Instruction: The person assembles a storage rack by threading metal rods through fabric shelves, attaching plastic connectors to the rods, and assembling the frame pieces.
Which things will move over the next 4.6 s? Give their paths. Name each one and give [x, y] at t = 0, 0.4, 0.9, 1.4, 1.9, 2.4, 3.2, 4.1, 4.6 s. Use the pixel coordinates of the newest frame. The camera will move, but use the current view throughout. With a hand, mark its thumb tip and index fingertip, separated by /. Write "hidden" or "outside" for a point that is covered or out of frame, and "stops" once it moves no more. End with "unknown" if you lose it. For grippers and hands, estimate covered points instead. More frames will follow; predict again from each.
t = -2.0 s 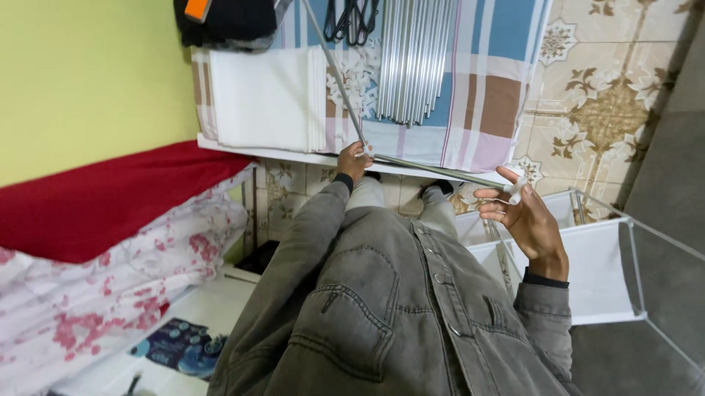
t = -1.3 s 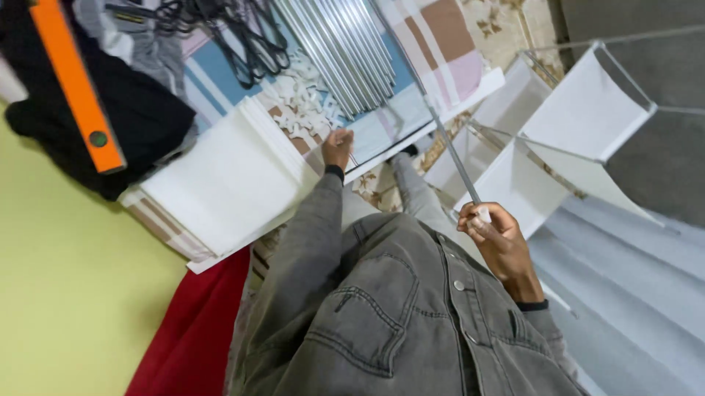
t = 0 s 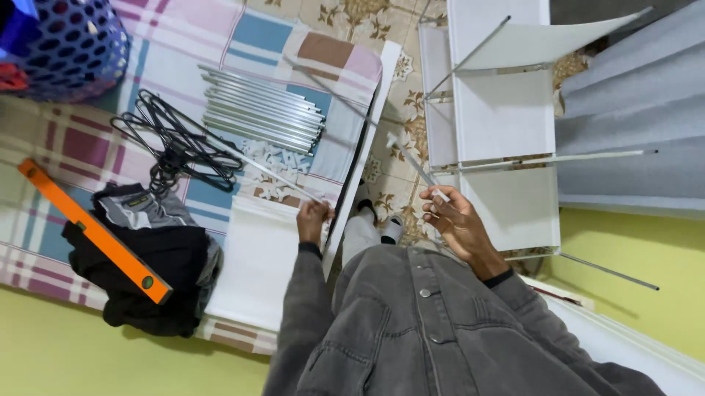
L-shaped metal rod assembly with white connectors: [416, 167] [413, 165] [424, 153] [473, 134] [489, 114] [466, 104] [464, 105] [467, 127] [529, 93]
single metal rod: [268, 171] [271, 179] [294, 160] [302, 160] [296, 159] [289, 156] [292, 159] [307, 151] [324, 136]
left hand: [324, 202]/[323, 206] [360, 227]/[358, 224] [387, 193]/[391, 187] [389, 185]/[394, 179] [385, 183]/[395, 176] [382, 186]/[390, 179] [389, 194]/[396, 187] [399, 197]/[407, 192] [380, 165]/[392, 157]
right hand: [439, 198]/[430, 192] [432, 198]/[428, 185] [437, 196]/[423, 182] [425, 195]/[421, 184] [437, 198]/[433, 178] [424, 197]/[420, 174] [431, 205]/[424, 180] [434, 205]/[428, 183] [430, 216]/[437, 191]

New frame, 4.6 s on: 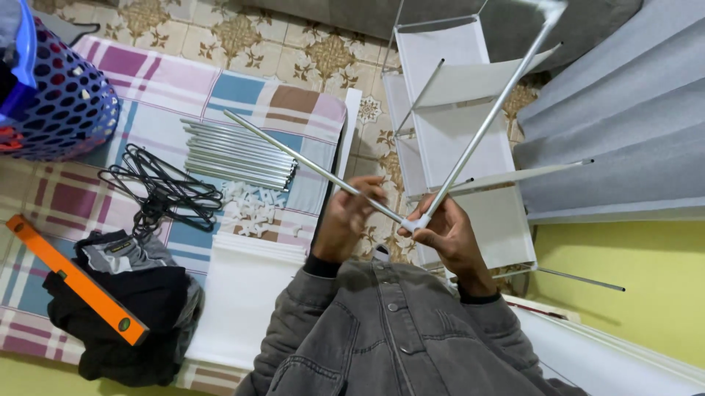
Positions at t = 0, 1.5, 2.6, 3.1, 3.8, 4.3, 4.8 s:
L-shaped metal rod assembly with white connectors: [492, 116] [458, 120] [447, 135] [456, 135] [340, 200] [337, 209] [338, 226]
single metal rod: [313, 166] [281, 172] [266, 173] [304, 212] [277, 218] [271, 247] [251, 245]
left hand: [366, 189]/[378, 182] [275, 164]/[292, 179] [302, 173]/[312, 203] [319, 199]/[330, 215] [274, 222]/[281, 238] [271, 254]/[272, 259] [262, 217]/[256, 246]
right hand: [415, 234]/[422, 211] [377, 243]/[383, 225] [418, 183]/[414, 205] [419, 198]/[412, 211] [429, 161]/[457, 141] [427, 143]/[446, 121] [439, 153]/[435, 158]

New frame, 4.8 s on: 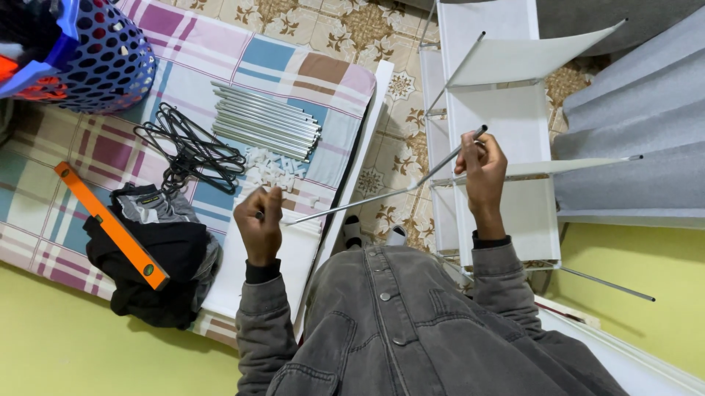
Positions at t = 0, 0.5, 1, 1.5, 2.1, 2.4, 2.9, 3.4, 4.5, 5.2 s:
L-shaped metal rod assembly with white connectors: [352, 205] [373, 206] [320, 205] [311, 229] [309, 185] [321, 182] [333, 167] [339, 176] [377, 221] [402, 221]
single metal rod: [264, 217] [277, 211] [247, 222] [231, 256] hidden hidden hidden hidden [323, 112] [320, 104]
white fabric shelf panel: [237, 270] [237, 270] [237, 270] [237, 270] [237, 270] [237, 270] [237, 270] [237, 270] [263, 184] [286, 148]
left hand: [276, 189]/[270, 217] [253, 175]/[269, 204] [230, 195]/[241, 221] [218, 228]/[197, 238] [311, 210]/[309, 224] [323, 212]/[318, 225] [316, 207]/[316, 232] [316, 208]/[311, 214] [269, 149]/[275, 158] [297, 154]/[303, 140]
right hand: [467, 137]/[462, 141] [476, 148]/[474, 151] [432, 171]/[437, 171] [383, 190]/[388, 194] [400, 183]/[411, 188] [420, 190]/[426, 193] [413, 193]/[416, 194] [415, 196]/[419, 200] [405, 178]/[400, 176] [386, 190]/[392, 169]

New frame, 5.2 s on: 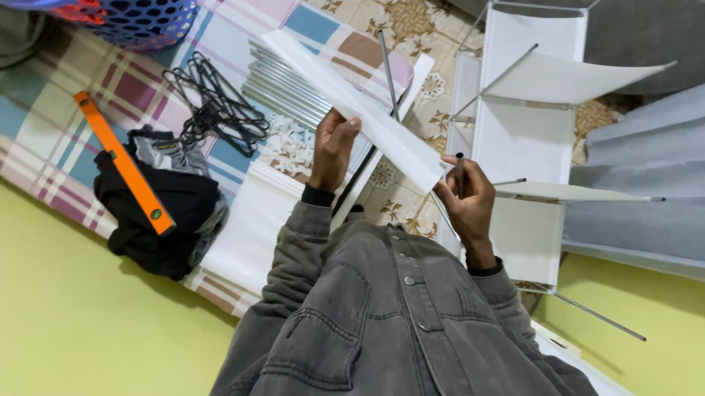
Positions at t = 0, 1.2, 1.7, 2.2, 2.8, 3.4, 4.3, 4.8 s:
L-shaped metal rod assembly with white connectors: [443, 215] [417, 180] [423, 195] [426, 199] [436, 207] [430, 214] [449, 178] [464, 189]
single metal rod: [389, 77] [353, 108] [361, 131] [368, 153] [358, 140] [347, 126] [417, 106] [424, 100]
white fabric shelf panel: [355, 110] [333, 122] [334, 121] [337, 114] [349, 96] [424, 53] [587, 148] [584, 165]
left hand: [353, 123]/[361, 110] [339, 121]/[343, 117] [340, 124]/[344, 121] [361, 126]/[361, 127] [408, 126]/[401, 128] [354, 146]/[323, 120] [380, 155]/[379, 160] [447, 189]/[451, 213]
right hand: [433, 180]/[444, 160] [432, 181]/[423, 169] [431, 182]/[423, 171] [429, 181]/[449, 148] [441, 168]/[439, 165] [517, 162]/[507, 179] [644, 213]/[614, 209] [636, 222]/[609, 211]

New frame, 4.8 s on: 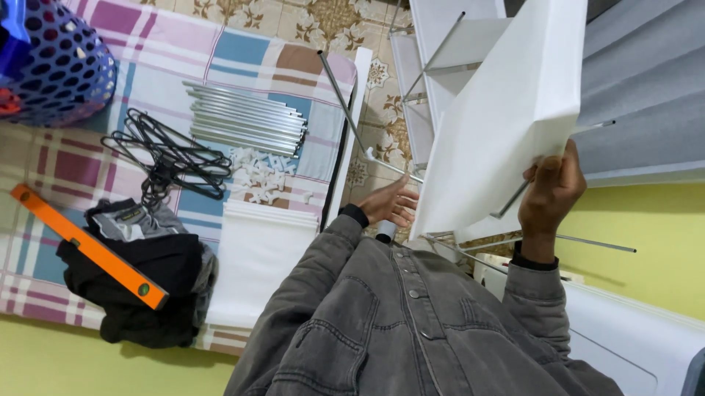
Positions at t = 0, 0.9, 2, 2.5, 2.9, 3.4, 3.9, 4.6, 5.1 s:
L-shaped metal rod assembly with white connectors: [405, 174] [446, 202] [363, 201] [357, 196] [400, 144] [396, 146] [429, 157] [398, 172] [393, 173]
single metal rod: [343, 102] [314, 118] hidden hidden [341, 169] [365, 148] [366, 162] stops
white fabric shelf panel: [498, 121] [452, 49] [416, 37] [404, 46] [338, 24] [301, 44] [288, 80] [252, 101] [246, 107]
left hand: [403, 176]/[416, 197] [337, 111]/[336, 105] [313, 126]/[318, 129] [323, 125]/[327, 130] [327, 98]/[337, 102] [341, 102]/[354, 107] [306, 117]/[316, 121] [272, 114]/[279, 116] [261, 116]/[266, 116]
right hand: [555, 160]/[536, 156] [559, 167]/[535, 153] [505, 119]/[489, 120] [460, 137]/[475, 129] [363, 173]/[366, 149] [371, 160]/[365, 157] [379, 175]/[373, 163] [394, 186]/[388, 174] [393, 184]/[388, 173]

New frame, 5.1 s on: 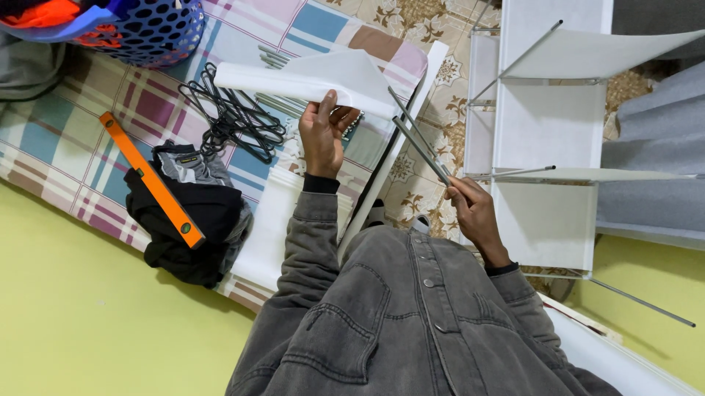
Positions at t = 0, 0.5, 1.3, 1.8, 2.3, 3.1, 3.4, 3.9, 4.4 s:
L-shaped metal rod assembly with white connectors: [451, 176] [445, 177] [454, 172] [377, 167] [420, 189] [467, 250] [415, 236] [422, 240] [429, 276]
single metal rod: [427, 160] [430, 165] [428, 165] [425, 132] [393, 158] [355, 189] [357, 186] [358, 171] [344, 176]
white fabric shelf panel: [317, 81] [322, 86] [380, 81] [490, 52] [498, 115] [463, 130] [461, 133] [482, 119] [490, 80]
left hand: [330, 94]/[334, 94] [341, 94]/[349, 92] [415, 118]/[412, 120] [441, 133]/[450, 125] [375, 128]/[379, 134] [358, 112]/[366, 113] [366, 120]/[372, 119] [374, 89]/[377, 77] [361, 71]/[365, 51]
right hand: [449, 188]/[445, 175] [447, 189]/[444, 175] [435, 190]/[436, 175] [475, 163]/[471, 154] [604, 152]/[601, 131] [552, 155]/[537, 156] [538, 171]/[524, 172] [578, 141]/[575, 136] [603, 120]/[585, 120]

